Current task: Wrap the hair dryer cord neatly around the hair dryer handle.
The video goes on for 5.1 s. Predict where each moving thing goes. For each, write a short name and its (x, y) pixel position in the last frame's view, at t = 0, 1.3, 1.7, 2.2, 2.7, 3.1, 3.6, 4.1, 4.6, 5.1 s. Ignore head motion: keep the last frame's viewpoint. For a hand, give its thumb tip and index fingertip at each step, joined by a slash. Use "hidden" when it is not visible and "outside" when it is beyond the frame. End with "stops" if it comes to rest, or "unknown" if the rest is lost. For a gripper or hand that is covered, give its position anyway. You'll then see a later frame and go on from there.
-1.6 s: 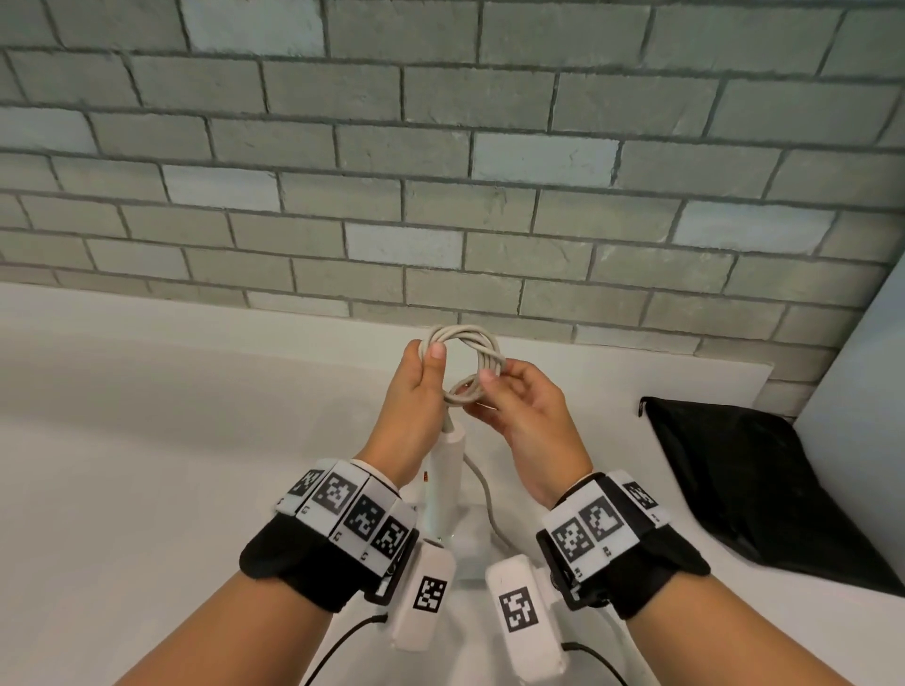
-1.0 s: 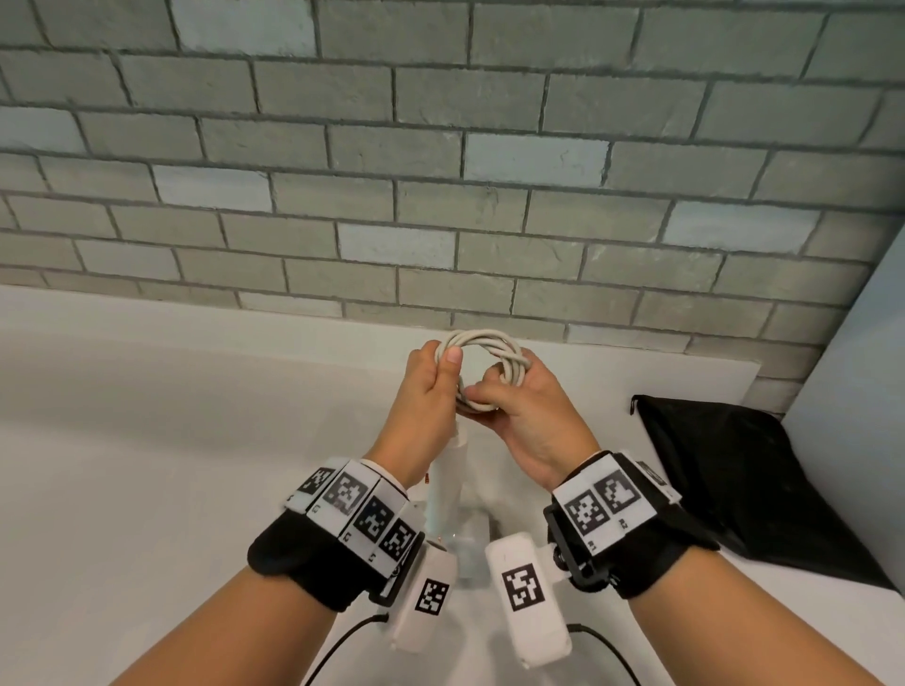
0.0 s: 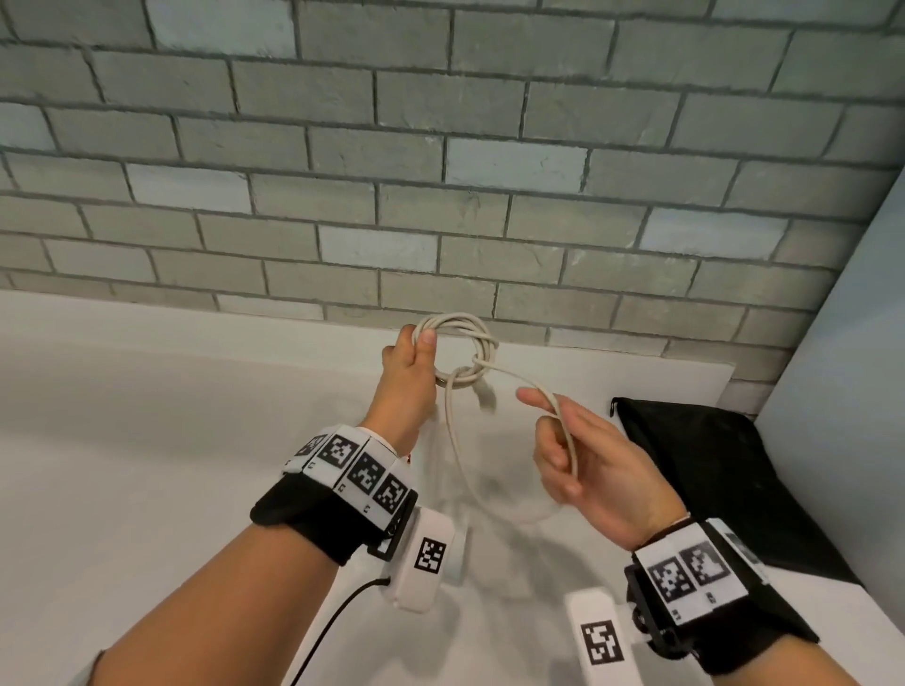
white hair dryer with cord: (436, 467) (458, 484) (462, 488) (457, 489) (462, 486) (459, 488) (454, 485) (447, 474) (438, 469) (427, 490)
left hand: (426, 321)/(439, 333) (474, 353)/(480, 388) (478, 356)/(495, 379) (478, 355)/(486, 385) (483, 347)/(502, 371) (490, 348)/(500, 374) (483, 349)/(479, 369) (473, 348)/(469, 349) (457, 338)/(451, 362) (460, 356)/(461, 384)
right hand: (564, 406)/(518, 398) (492, 406)/(491, 411) (484, 371)/(478, 377) (500, 387)/(489, 352) (502, 390)/(498, 376) (508, 378)/(503, 354) (518, 336)/(519, 376) (565, 343)/(564, 352) (586, 305)/(566, 314) (557, 346)/(542, 341)

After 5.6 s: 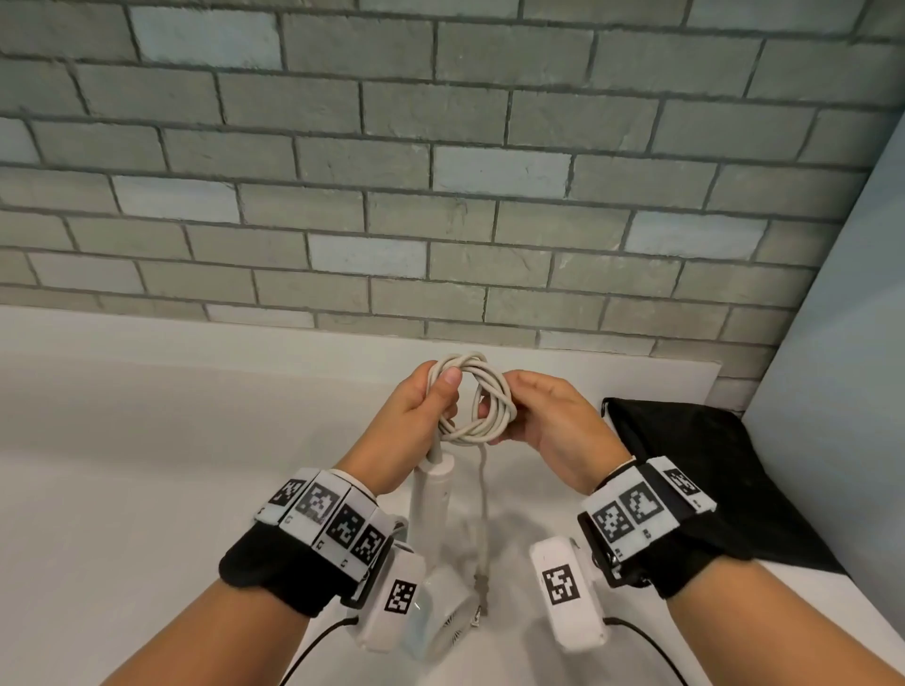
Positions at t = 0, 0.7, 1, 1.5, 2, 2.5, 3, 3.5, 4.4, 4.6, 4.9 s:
white hair dryer with cord: (431, 502) (440, 496) (439, 495) (434, 488) (432, 478) (439, 474) (449, 488) (445, 479) (450, 501) stops
left hand: (454, 364)/(465, 389) (466, 361)/(475, 370) (458, 357)/(459, 370) (444, 348)/(446, 363) (445, 341)/(449, 362) (448, 343)/(458, 356) (444, 352)/(452, 379) (443, 341)/(460, 356) (473, 367)/(466, 347) (479, 418)/(472, 344) (478, 412)/(467, 331)
right hand: (495, 377)/(476, 396) (475, 396)/(494, 333) (495, 400)/(525, 378) (524, 369)/(531, 371) (562, 367)/(541, 373) (565, 369)/(552, 381) (514, 415)/(500, 421) (481, 399)/(465, 367) (497, 403)/(475, 355) (483, 395)/(469, 371) (475, 393)/(476, 358)

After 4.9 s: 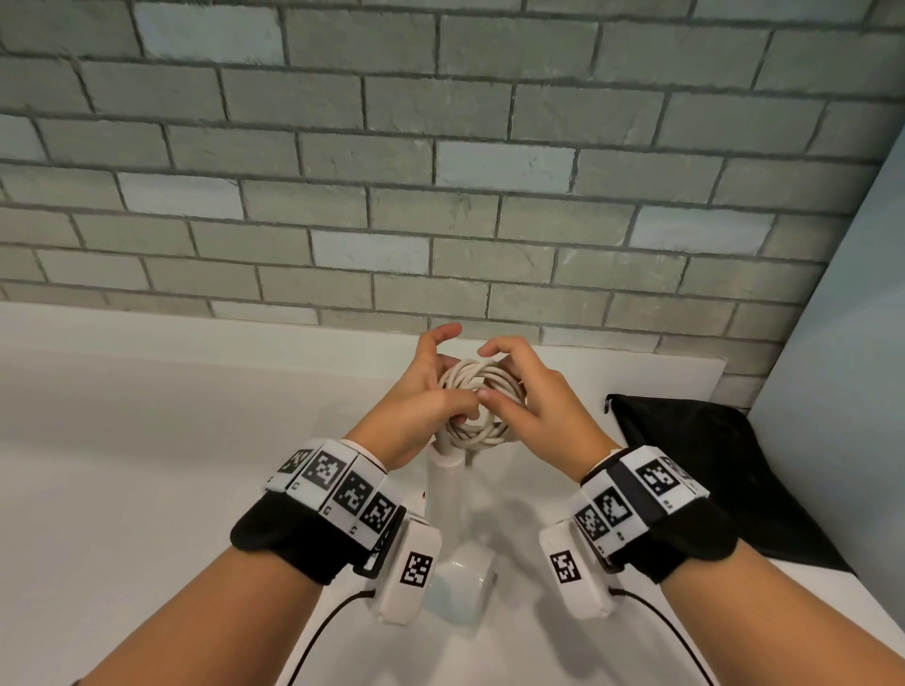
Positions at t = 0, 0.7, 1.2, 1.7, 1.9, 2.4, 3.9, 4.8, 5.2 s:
left hand: (479, 408)/(469, 327) (494, 369)/(486, 371) (492, 370)/(490, 366) (479, 375)/(485, 368) (471, 374)/(476, 366) (489, 371)/(487, 391) (441, 344)/(451, 370) (454, 350)/(465, 373) (440, 344)/(460, 365)
right hand: (477, 388)/(477, 354) (510, 372)/(510, 375) (510, 334)/(503, 344) (501, 345)/(496, 354) (521, 392)/(525, 402) (543, 359)/(530, 363) (540, 414)/(536, 398) (500, 451)/(503, 409) (428, 527)/(424, 472)

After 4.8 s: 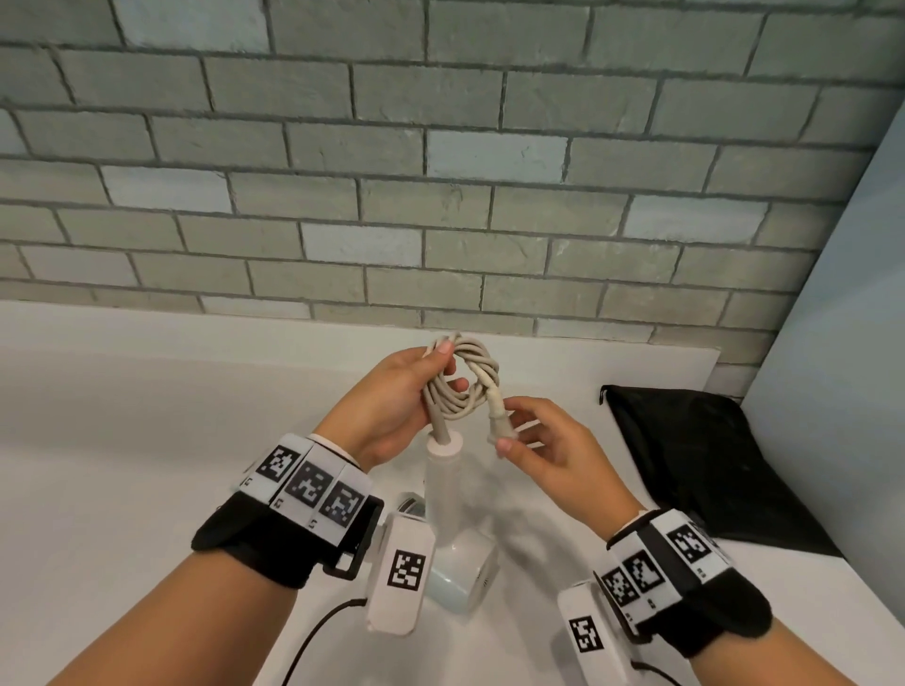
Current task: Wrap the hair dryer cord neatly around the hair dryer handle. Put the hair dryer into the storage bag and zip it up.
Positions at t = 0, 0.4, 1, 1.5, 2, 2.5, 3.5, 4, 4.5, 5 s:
white hair dryer with cord: (444, 484) (438, 488) (508, 491) (507, 522) (530, 509) (530, 509) (530, 509) (487, 518) (491, 512) (367, 533)
black zippered storage bag: (704, 464) (704, 464) (704, 464) (704, 464) (704, 457) (674, 473) (385, 450) (377, 445) (370, 447) (374, 461)
left hand: (446, 342)/(457, 365) (431, 337)/(452, 357) (412, 464)/(425, 484) (420, 521)/(397, 537) (524, 475)/(526, 455) (599, 460)/(610, 421) (345, 524)/(340, 483) (294, 486)/(303, 477) (294, 486)/(313, 434) (333, 516)/(359, 456)
right hand: (494, 444)/(496, 401) (421, 521)/(418, 466) (526, 531)/(497, 492) (525, 527)/(494, 501) (681, 532)/(693, 481) (675, 444)/(640, 433) (506, 487)/(468, 470) (485, 556)/(431, 512) (488, 566)/(438, 522) (389, 595)/(317, 564)

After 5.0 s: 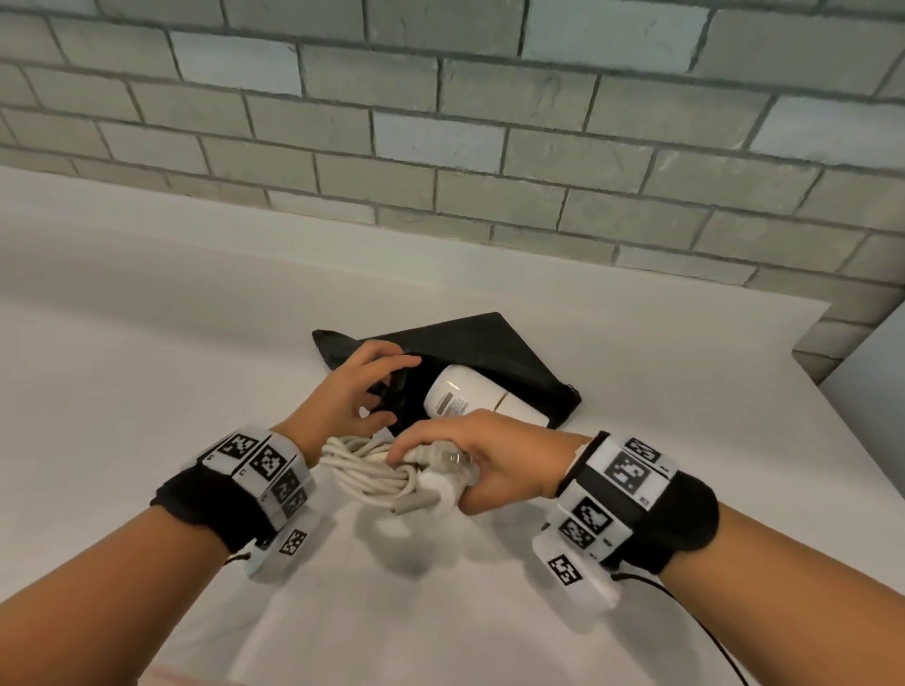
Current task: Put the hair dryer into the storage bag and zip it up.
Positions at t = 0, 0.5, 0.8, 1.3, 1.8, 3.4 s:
white hair dryer with cord: (445, 431) (438, 405) (430, 405) (538, 443) (538, 443) hidden
black zippered storage bag: (460, 361) (471, 369) (473, 375) (464, 397) (488, 392) (515, 408)
left hand: (397, 415)/(430, 360) (398, 424)/(427, 368) (383, 437)/(398, 383) (375, 471)/(390, 464) (393, 420)/(382, 420) (361, 430)/(353, 431)
right hand: (454, 494)/(388, 455) (457, 429)/(445, 405) (434, 426)/(435, 387) (563, 372)/(567, 377) (591, 442)/(601, 447) (634, 484)/(635, 482)

